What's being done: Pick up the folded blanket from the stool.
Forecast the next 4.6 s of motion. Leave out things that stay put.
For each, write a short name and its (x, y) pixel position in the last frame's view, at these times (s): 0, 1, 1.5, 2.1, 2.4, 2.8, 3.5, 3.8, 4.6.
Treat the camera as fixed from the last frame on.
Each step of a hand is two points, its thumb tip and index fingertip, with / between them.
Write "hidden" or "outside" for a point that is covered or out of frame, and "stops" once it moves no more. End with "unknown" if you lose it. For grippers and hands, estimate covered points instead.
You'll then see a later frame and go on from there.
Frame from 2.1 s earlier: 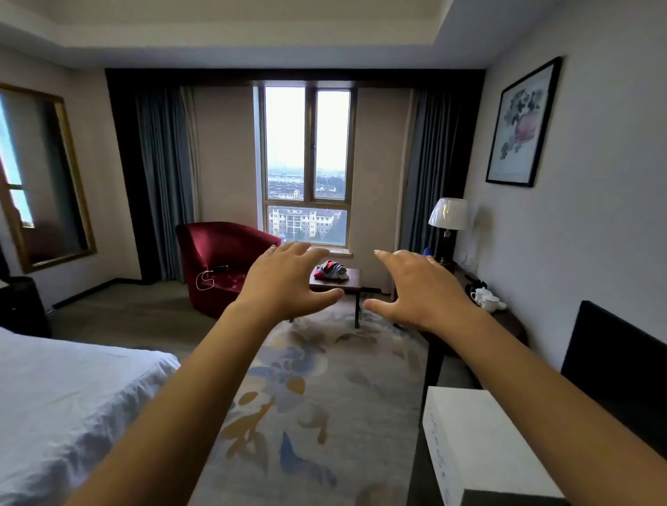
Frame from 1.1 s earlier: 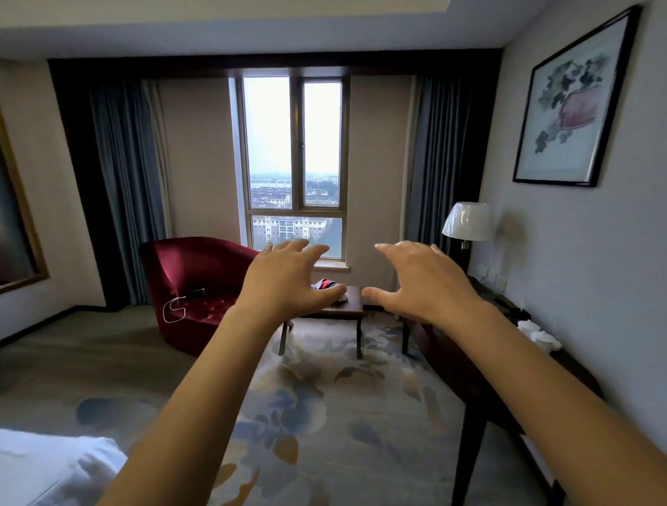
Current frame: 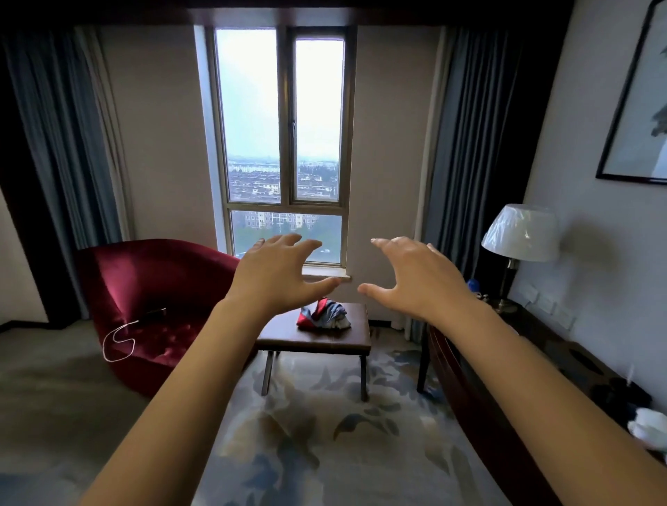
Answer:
left hand: (337, 277)/(321, 239) (335, 213)/(326, 200) (323, 204)/(318, 194) (321, 209)/(316, 202) (318, 222)/(314, 215) (317, 239)/(314, 234) (321, 292)/(318, 289) (322, 303)/(319, 299) (321, 317)/(322, 305)
right hand: (355, 285)/(371, 234) (341, 218)/(346, 199) (327, 207)/(332, 194) (324, 212)/(328, 202) (324, 224)/(327, 214) (321, 241)/(325, 233) (324, 293)/(327, 286) (325, 302)/(330, 296) (328, 318)/(327, 307)

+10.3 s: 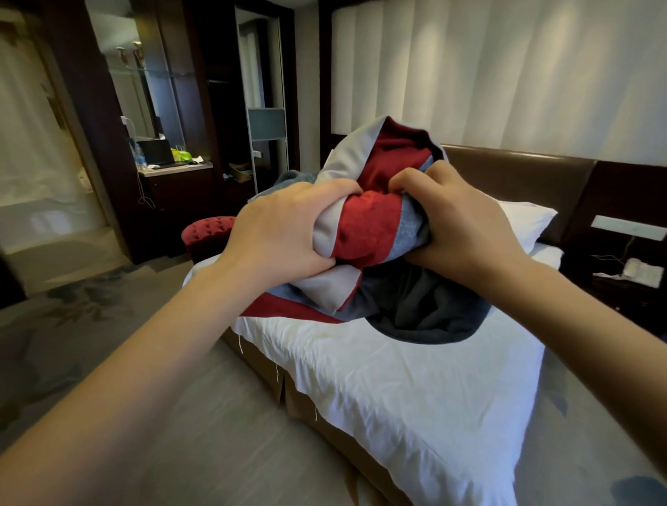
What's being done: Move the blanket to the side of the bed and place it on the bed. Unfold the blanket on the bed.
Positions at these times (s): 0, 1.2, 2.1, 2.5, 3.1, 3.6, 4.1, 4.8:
blue, red and grey blanket: (370, 235) (305, 160) (337, 178) (338, 199) (332, 246) (334, 278) (336, 285) (333, 276)
left hand: (353, 255)/(363, 190) (296, 167)/(305, 143) (330, 181)/(339, 168) (331, 202)/(341, 190) (328, 248)/(337, 240) (328, 281)/(338, 272) (329, 288)/(340, 276) (335, 273)/(332, 269)
right hand: (398, 240)/(391, 190) (317, 165)/(317, 144) (344, 181)/(346, 169) (344, 202)/(347, 192) (339, 250)/(343, 242) (343, 283)/(345, 275) (341, 292)/(347, 283) (344, 275)/(340, 263)

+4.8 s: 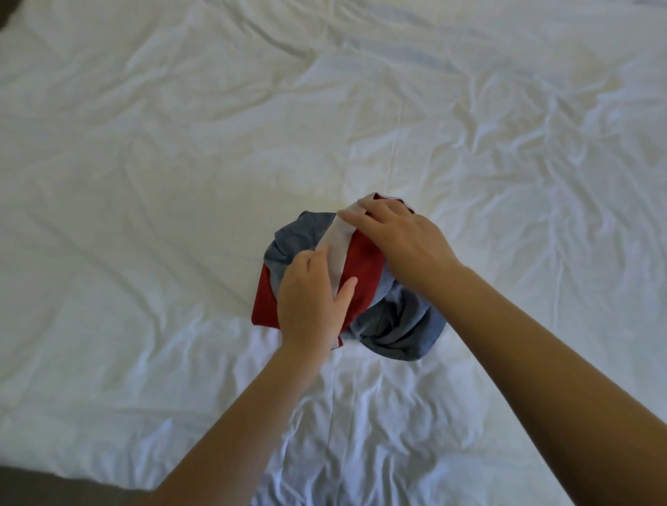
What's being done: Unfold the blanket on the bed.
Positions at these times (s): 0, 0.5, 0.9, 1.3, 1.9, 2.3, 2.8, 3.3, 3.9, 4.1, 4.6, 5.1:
blue, red and grey blanket: (352, 280) (367, 283) (421, 293) (422, 290) (397, 287) (395, 278) (405, 279) (416, 276) (391, 280) (376, 270) (282, 238) (295, 228)
left hand: (354, 270)/(326, 242) (403, 281)/(409, 279) (547, 321)/(557, 314) (553, 321)/(546, 319) (385, 278)/(384, 271) (403, 207)/(410, 206) (442, 179)/(448, 180) (449, 230)/(437, 217) (388, 288)/(390, 287) (349, 262)/(354, 258) (192, 226)/(195, 241) (258, 205)/(258, 173)
right hand: (382, 253)/(345, 209) (432, 253)/(427, 251) (554, 281)/(557, 281) (544, 284)/(525, 276) (400, 293)/(396, 253) (460, 225)/(441, 220) (510, 211)/(498, 215) (465, 246)/(462, 222) (422, 284)/(420, 293) (391, 260)/(383, 267) (219, 204)/(212, 199) (325, 204)/(328, 173)

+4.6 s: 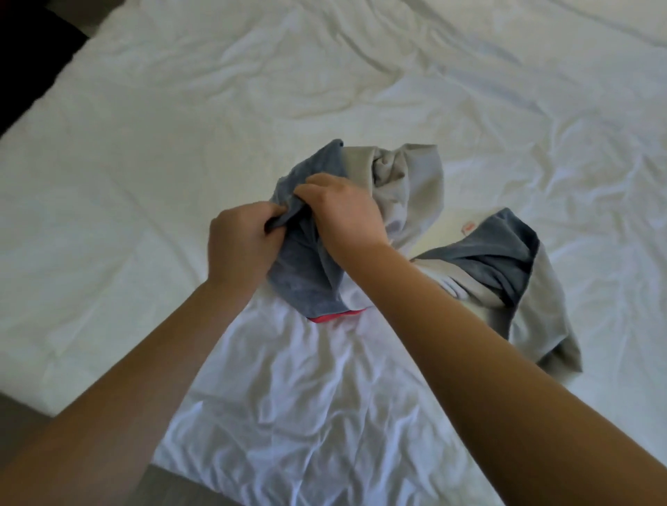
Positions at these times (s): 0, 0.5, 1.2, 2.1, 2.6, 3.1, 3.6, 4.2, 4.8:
blue, red and grey blanket: (360, 245) (373, 238) (408, 254) (510, 290) (488, 287) (492, 291) (466, 275) (446, 263) (491, 241)
left hand: (278, 217)/(276, 232) (341, 209)/(348, 177) (388, 247)/(406, 257) (493, 284)/(522, 256) (486, 248)/(480, 252) (527, 264)/(527, 263) (409, 229)/(384, 193) (394, 224)/(402, 213) (471, 254)/(457, 256)
right hand: (308, 201)/(299, 194) (410, 220)/(416, 190) (479, 296)/(465, 280) (562, 317)/(569, 269) (525, 288)/(519, 285) (578, 311)/(571, 308) (453, 223)/(448, 177) (449, 205)/(442, 201) (514, 266)/(517, 256)

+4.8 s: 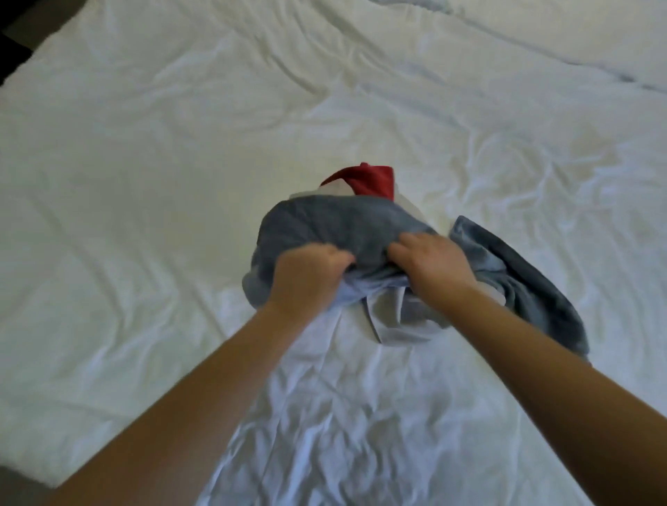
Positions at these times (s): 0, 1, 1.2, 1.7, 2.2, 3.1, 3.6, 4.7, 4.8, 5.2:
blue, red and grey blanket: (375, 250) (355, 277) (342, 279) (224, 258) (201, 266) (268, 290) (299, 314) (398, 342) (411, 344) (457, 359)
left hand: (351, 263)/(343, 266) (292, 276)/(322, 239) (287, 265)/(301, 256) (114, 228)/(133, 218) (120, 262)/(133, 234) (289, 272)/(292, 279) (338, 292)/(349, 296) (480, 369)/(505, 361) (507, 369)/(531, 364) (541, 386)/(557, 374)
right hand: (402, 274)/(402, 264) (338, 280)/(338, 247) (340, 267)/(336, 256) (215, 227)/(209, 226) (223, 277)/(231, 240) (380, 307)/(359, 288) (488, 389)/(464, 355) (646, 428)/(639, 417) outside (650, 453)/(647, 416)

